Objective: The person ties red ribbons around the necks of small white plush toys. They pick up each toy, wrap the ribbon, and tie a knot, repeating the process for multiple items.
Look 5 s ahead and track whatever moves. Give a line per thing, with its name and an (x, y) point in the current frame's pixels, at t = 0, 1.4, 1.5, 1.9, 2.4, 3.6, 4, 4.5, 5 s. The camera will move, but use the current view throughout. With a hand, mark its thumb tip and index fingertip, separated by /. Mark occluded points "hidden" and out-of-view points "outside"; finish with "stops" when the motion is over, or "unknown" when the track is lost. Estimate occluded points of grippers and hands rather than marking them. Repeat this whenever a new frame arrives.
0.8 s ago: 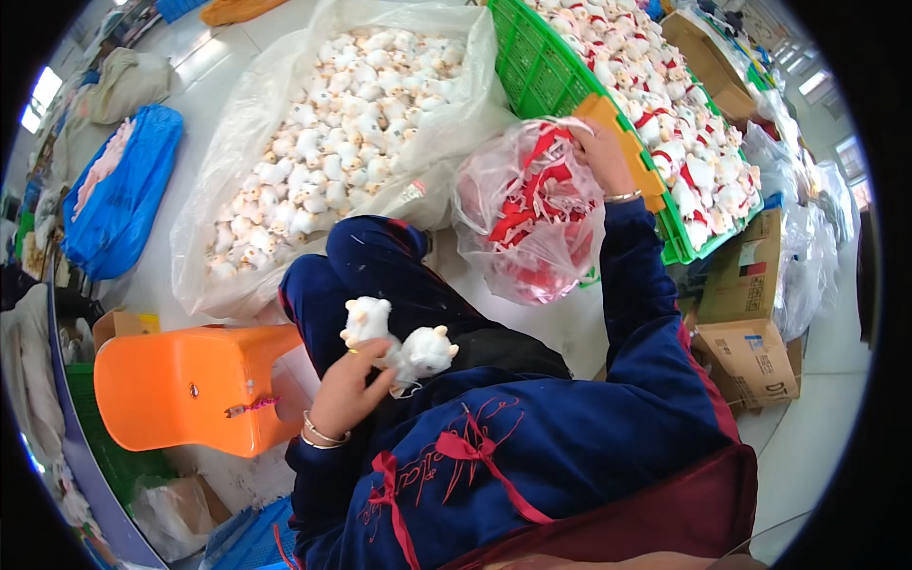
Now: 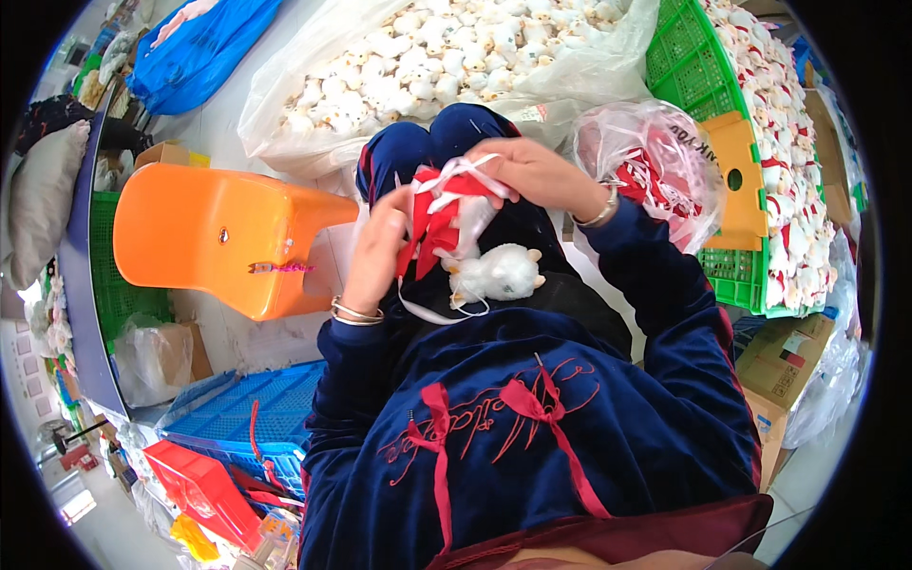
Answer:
white plush toy with orange horns: (497, 274) (493, 288) (509, 288) (472, 209) (454, 233) (449, 248) (436, 193) (427, 159) (434, 165)
red cape with white ribbon ties: (425, 214) (398, 222) (401, 225) (401, 219) (381, 160) (481, 205) (483, 183) (465, 150) (472, 155)
bunch of red capes with white ribbons: (453, 202) (438, 254) stops
left hand: (395, 209)/(410, 189) (372, 186)/(408, 200) (380, 192)/(412, 192) (394, 187)/(409, 185) (377, 127)/(382, 133) (426, 227)/(443, 183) (443, 220)/(418, 157) (426, 160)/(417, 149) (429, 177)/(416, 171)
right hand: (473, 162)/(466, 179) (518, 306)/(493, 271) (537, 300)/(507, 268) (502, 242)/(475, 178) (484, 252)/(449, 202) (460, 213)/(416, 160) (443, 172)/(420, 147) (456, 152)/(461, 151) (463, 151)/(459, 146)

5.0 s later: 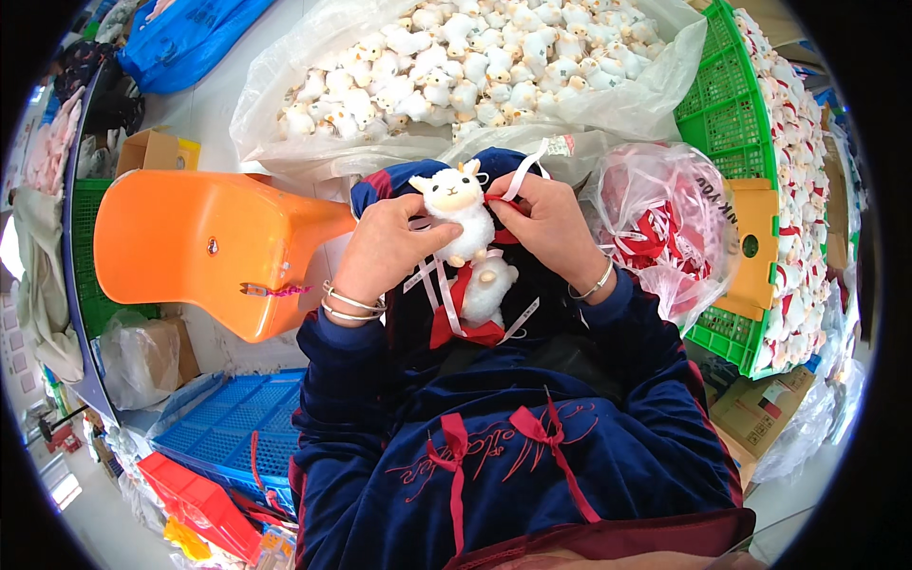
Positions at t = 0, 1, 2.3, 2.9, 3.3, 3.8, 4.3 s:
red cape with white ribbon ties: (504, 208) (499, 219) (451, 181) (461, 177) stops
left hand: (454, 229)/(437, 214) (457, 236)/(435, 237) (466, 197)/(467, 188) (466, 190)/(463, 180) (462, 190)/(458, 183) stops
right hand: (495, 204)/(490, 195) (497, 223)/(497, 215) (468, 188)/(461, 181) (478, 156)/(475, 157) (497, 159)/(497, 161) (533, 134)/(524, 105) (491, 184)/(488, 170)

